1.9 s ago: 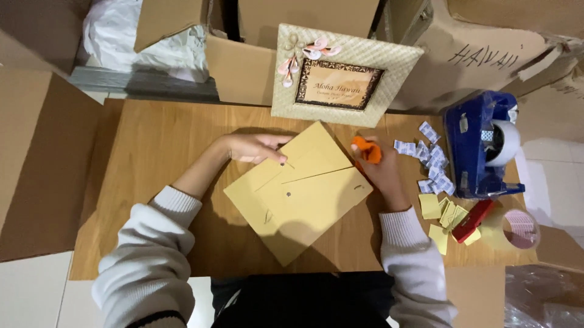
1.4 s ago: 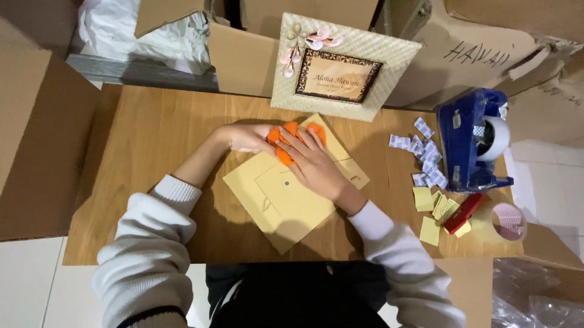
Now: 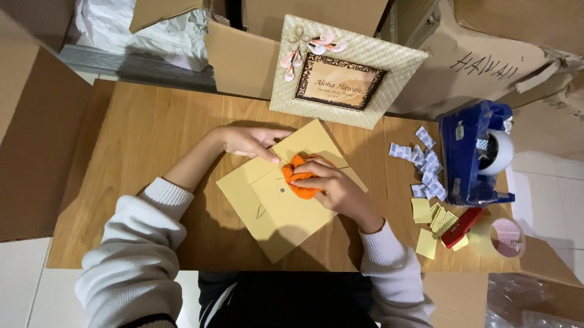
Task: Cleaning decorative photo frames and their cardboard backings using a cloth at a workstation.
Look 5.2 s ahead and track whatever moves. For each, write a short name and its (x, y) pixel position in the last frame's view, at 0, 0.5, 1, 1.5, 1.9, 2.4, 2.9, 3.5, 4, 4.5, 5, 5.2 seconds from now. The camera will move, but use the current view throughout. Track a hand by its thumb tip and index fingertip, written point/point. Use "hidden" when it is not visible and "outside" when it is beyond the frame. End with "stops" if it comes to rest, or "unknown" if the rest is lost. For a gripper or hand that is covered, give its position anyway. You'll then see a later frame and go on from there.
orange cloth: (301, 177) (322, 153) (358, 150) (331, 181) (286, 250) (366, 181) (363, 188) (247, 187) (263, 172) (253, 181) (263, 151) (247, 170)
left hand: (282, 165)/(304, 135) (280, 164)/(303, 135) (281, 162)/(303, 135) (283, 164)/(304, 134) (279, 163)/(305, 140) (282, 160)/(303, 132) (284, 152)/(301, 133) (281, 113)/(300, 135) (285, 133)/(293, 129) (283, 143)/(293, 130) (282, 117)/(293, 135) (277, 115)/(291, 132)
right hand: (310, 186)/(294, 183) (325, 169)/(314, 156) (363, 168)/(352, 150) (325, 203)/(308, 182) (297, 261)/(282, 254) (359, 196)/(359, 174) (370, 197)/(369, 171) (227, 209)/(215, 198) (268, 188)/(263, 159) (257, 205)/(253, 181) (276, 163)/(264, 147) (260, 180)/(244, 171)

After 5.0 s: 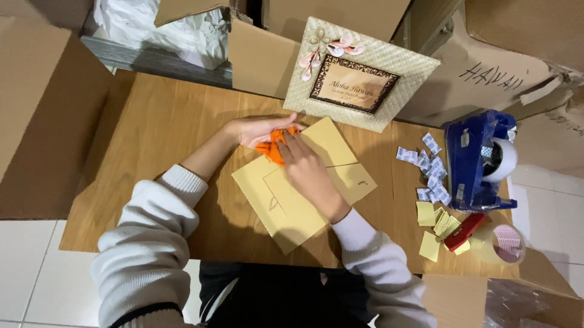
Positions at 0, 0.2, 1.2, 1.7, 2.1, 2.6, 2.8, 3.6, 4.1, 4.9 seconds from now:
orange cloth: (276, 146) (261, 163) (280, 180) (252, 186) (249, 210) (292, 251) (304, 199) (338, 215) (273, 234) (331, 187)
left hand: (296, 115)/(304, 133) (292, 112)/(302, 131) (294, 142)/(309, 128) stops
right hand: (289, 159)/(278, 142) (273, 173)/(259, 164) (287, 191)/(281, 180) (268, 201)/(253, 188) (263, 221)/(245, 210) (300, 259)/(289, 243) (305, 222)/(301, 197) (332, 236)/(334, 212) (266, 252)/(244, 238) (335, 204)/(333, 177)

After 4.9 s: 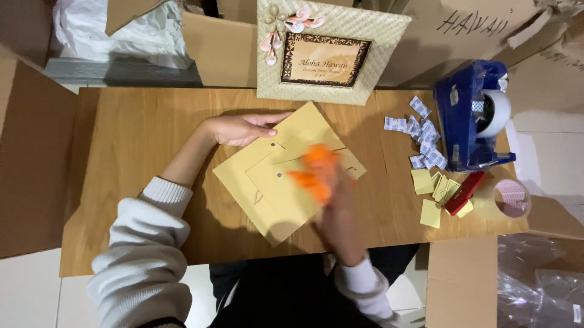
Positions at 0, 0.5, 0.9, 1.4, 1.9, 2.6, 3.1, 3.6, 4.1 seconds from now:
orange cloth: (316, 173) (370, 168) (373, 169) (395, 181) (300, 206) (310, 197) (314, 188) (380, 172) (338, 132)
left hand: (276, 132)/(292, 114) (280, 134)/(293, 114) (291, 147)/(294, 118) (309, 189)/(324, 151) (309, 192)/(333, 144) (313, 192)/(334, 154) (314, 197)/(332, 149) (310, 184)/(331, 150) (308, 182)/(330, 149)
right hand: (323, 189)/(315, 163) (365, 181)/(367, 157) (371, 182)/(373, 163) (399, 191)/(411, 181) (301, 222)/(301, 203) (306, 194)/(317, 202) (315, 191)/(318, 190) (381, 178)/(370, 163) (352, 153)/(347, 129)

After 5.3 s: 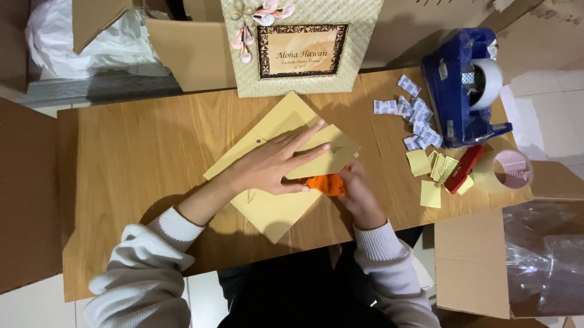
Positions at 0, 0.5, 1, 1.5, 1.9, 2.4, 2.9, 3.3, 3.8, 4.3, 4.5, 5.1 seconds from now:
orange cloth: (328, 184) (393, 171) (323, 196) (300, 193) (303, 194) (364, 186) (350, 132) (350, 140) (368, 150) (396, 138) (361, 136) (317, 171)
woven photo frame with yellow cardboard backing: (282, 167) (281, 166) (282, 167) (281, 168) (279, 169) (280, 168) (281, 169) (280, 169) (283, 170) (285, 170) (287, 182) (285, 189)
left hand: (307, 191)/(329, 150) (303, 175)/(329, 149) (299, 174)/(329, 147) (294, 197)/(326, 147) (299, 206)/(327, 144) (308, 189)/(326, 147) (307, 179)/(327, 146) (308, 179)/(329, 147) (306, 180)/(328, 152) (304, 181)/(327, 152) (304, 196)/(336, 176) (297, 203)/(322, 190)
right hand: (330, 168)/(321, 148) (400, 171)/(401, 146) (327, 194)/(329, 178) (304, 197)/(301, 185) (307, 197)/(298, 181) (376, 188)/(370, 179) (378, 119)/(355, 125) (350, 132)/(342, 137) (362, 145)/(352, 136) (398, 127)/(401, 121) (369, 127)/(357, 129) (311, 192)/(308, 173)

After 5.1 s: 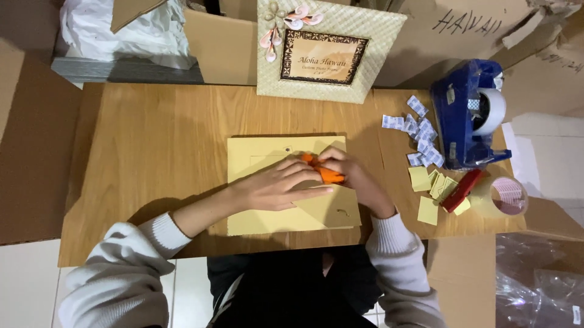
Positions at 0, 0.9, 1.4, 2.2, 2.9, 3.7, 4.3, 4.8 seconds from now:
orange cloth: (323, 169) (356, 193) (361, 199) (386, 192) (333, 152) (337, 140) (356, 126) (337, 129)
left hand: (298, 201)/(325, 189) (295, 210)/(332, 196) (307, 219)/(325, 186) (310, 192)/(310, 159) (310, 193)/(314, 153) (310, 191)/(312, 158) (284, 157)/(274, 131) (276, 153)/(270, 137)
right hand: (315, 189)/(314, 171) (352, 194)/(343, 176) (373, 205)/(380, 189) (393, 211)/(394, 184) (345, 178)/(326, 150) (330, 136)/(330, 137) (356, 122)/(363, 118) (330, 130)/(337, 126)

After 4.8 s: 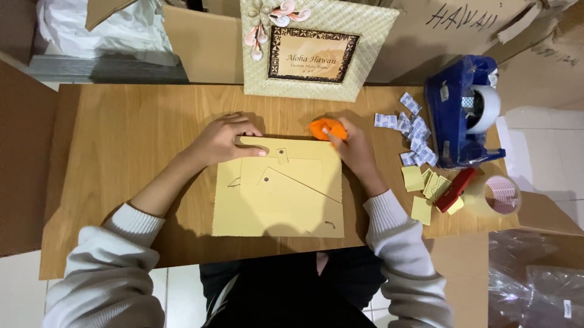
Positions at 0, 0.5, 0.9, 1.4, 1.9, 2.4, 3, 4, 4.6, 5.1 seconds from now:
orange cloth: (328, 129) (325, 134) (348, 130) (342, 138) (343, 139) (343, 150) (403, 140) (334, 143) (333, 214) (357, 134)
woven photo frame with yellow cardboard backing: (278, 187) (279, 187) (278, 186) (303, 167) (301, 201) (304, 213) (340, 131) (281, 151) (282, 158) (282, 161)
left hand: (264, 156)/(258, 139) (264, 157)/(259, 140) (265, 168)/(254, 141) (260, 173)/(246, 156) (257, 173)/(250, 183) (278, 184)/(270, 180) (238, 161)/(282, 143) (250, 124)/(248, 114) (250, 128)/(246, 102) (252, 129)/(250, 104)
right hand: (320, 131)/(328, 126) (319, 134)/(324, 132) (345, 125)/(353, 140) (347, 120)/(341, 149) (350, 121)/(340, 142) (325, 154)/(324, 151) (396, 116)/(383, 111) (322, 155)/(324, 125) (331, 241)/(314, 235) (368, 144)/(383, 121)

